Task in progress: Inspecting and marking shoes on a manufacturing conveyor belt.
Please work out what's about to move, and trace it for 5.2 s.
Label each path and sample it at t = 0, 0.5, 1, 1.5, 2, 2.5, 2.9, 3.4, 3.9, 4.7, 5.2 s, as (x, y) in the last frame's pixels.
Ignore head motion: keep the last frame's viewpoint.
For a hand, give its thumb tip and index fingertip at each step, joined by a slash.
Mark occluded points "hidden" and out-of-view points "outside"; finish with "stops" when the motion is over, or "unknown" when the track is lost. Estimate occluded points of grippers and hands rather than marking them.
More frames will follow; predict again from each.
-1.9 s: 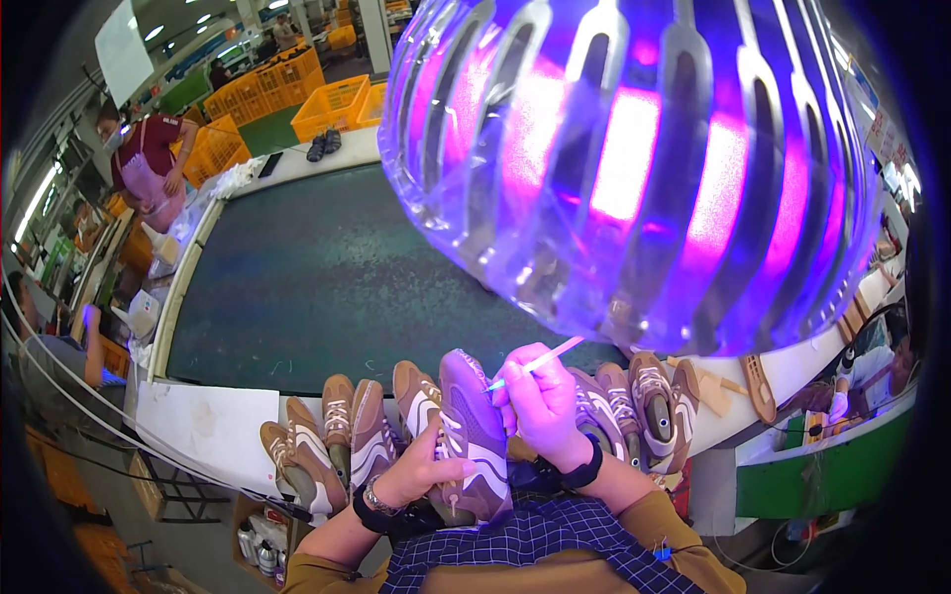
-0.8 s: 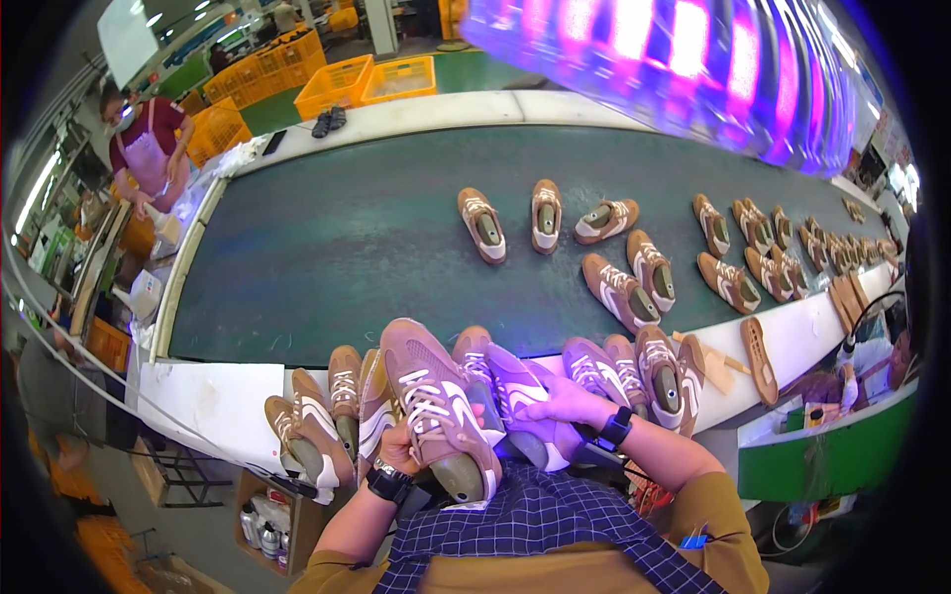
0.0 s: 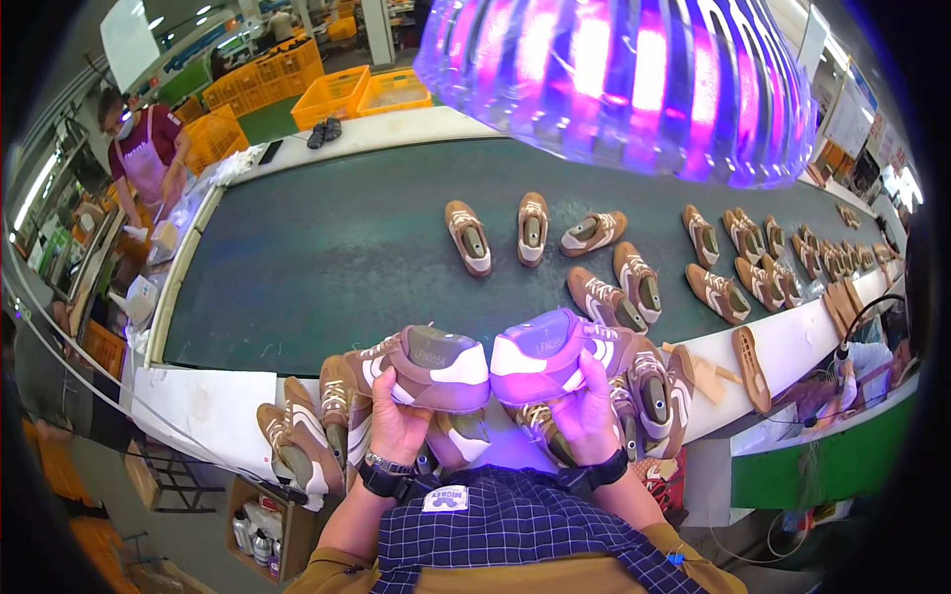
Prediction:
brown sneaker with white stripes: (418, 370) (419, 367) (421, 365) (408, 368) (402, 358) (406, 347) (394, 356) (302, 302) (278, 308) stops
brown sneaker with white stripes: (562, 358) (563, 359) (565, 357) (571, 357) (562, 348) (563, 338) (565, 339) (519, 359) (402, 210) (355, 196) (355, 196)
brown sneaker with white stripes: (468, 238) (468, 238) (468, 238) (468, 238) (468, 238) (468, 238) (468, 238) (468, 238) (468, 238) (463, 266) (530, 312)
brown sneaker with white stripes: (459, 437) (459, 437) (459, 437) (459, 437) (459, 437) (459, 437) (459, 437) (459, 437) (459, 437) (459, 437) (421, 400)
right hand: (587, 354)/(570, 336) (588, 355)/(572, 344) (587, 354)/(571, 343) (585, 355)/(571, 342) (578, 347)/(563, 340) (578, 342)/(564, 330) (572, 343)/(567, 325) (547, 344)/(518, 338) (433, 190)/(417, 199) (484, 269)/(484, 270) (579, 352)/(544, 331)

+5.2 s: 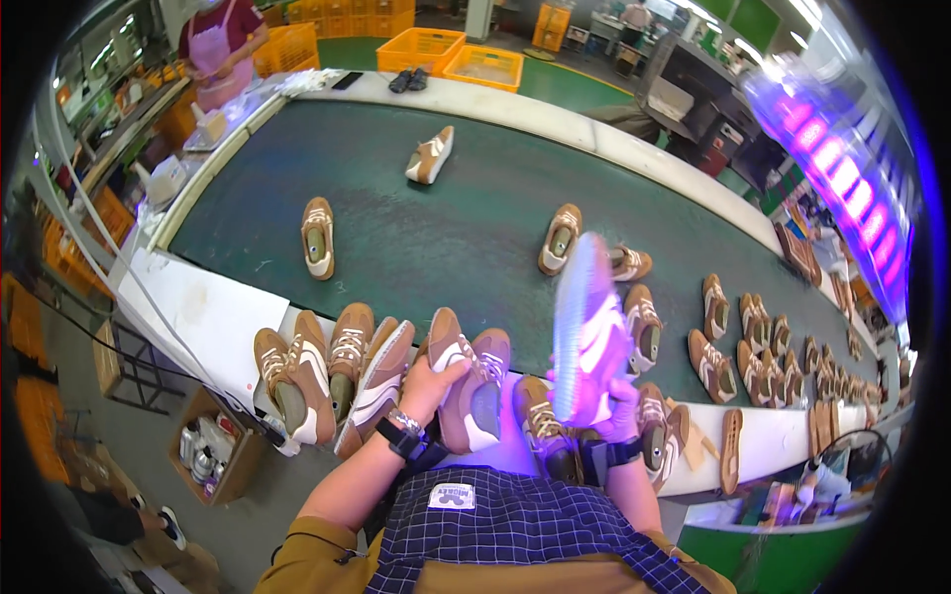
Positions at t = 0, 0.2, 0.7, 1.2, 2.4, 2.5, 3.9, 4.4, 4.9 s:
brown sneaker with white stripes: (588, 330) (565, 369) (571, 373) (567, 368) (619, 373) (619, 371) (614, 371) (609, 373) (561, 419)
brown sneaker with white stripes: (458, 380) (458, 379) (467, 371) (470, 358) (459, 342) (459, 341) (460, 337) (449, 344) (466, 366)
left hand: (463, 366)/(453, 357) (465, 364)/(460, 355) (480, 361)/(479, 356) (440, 354)/(474, 348) (442, 334)/(456, 317) (442, 334)/(456, 317) (440, 330)/(454, 319) (438, 338)/(448, 323) (442, 346)/(487, 341)
right hand: (614, 381)/(581, 350) (574, 413)/(561, 383) (575, 405)/(560, 387) (562, 438)/(575, 383) (633, 373)/(610, 350) (632, 373)/(610, 351) (621, 370)/(604, 355) (619, 373)/(605, 354) (567, 422)/(554, 417)

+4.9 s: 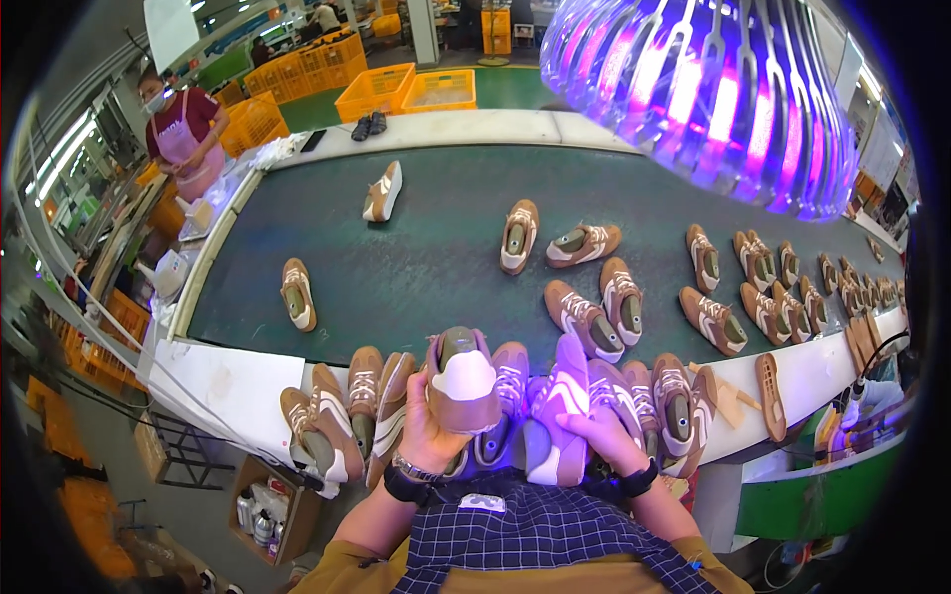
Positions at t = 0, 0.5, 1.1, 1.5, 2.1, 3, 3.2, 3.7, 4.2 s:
white marking pen with blue tip: hidden (554, 410) (521, 419) (526, 414) (554, 384) (583, 351) (585, 348) (586, 337) (589, 345)
brown sneaker with white stripes: (560, 411) (543, 377) stops
brown sneaker with white stripes: (461, 382) (481, 410) (469, 418) (476, 405) (495, 400) (487, 401) (489, 400) (493, 398) (396, 388)
left hand: (425, 369)/(466, 356) (437, 389)/(483, 386) (468, 457)/(460, 368) (475, 440)/(481, 358) (488, 442)/(494, 361) (486, 433)/(489, 372) unknown
right hand: (566, 413)/(557, 411) (510, 447)/(536, 367) (494, 454)/(491, 385) (498, 444)/(499, 376) (533, 428)/(512, 369) (554, 357)/(534, 355) (546, 361)/(533, 360) (539, 363)/(533, 362) (570, 339)/(555, 335)

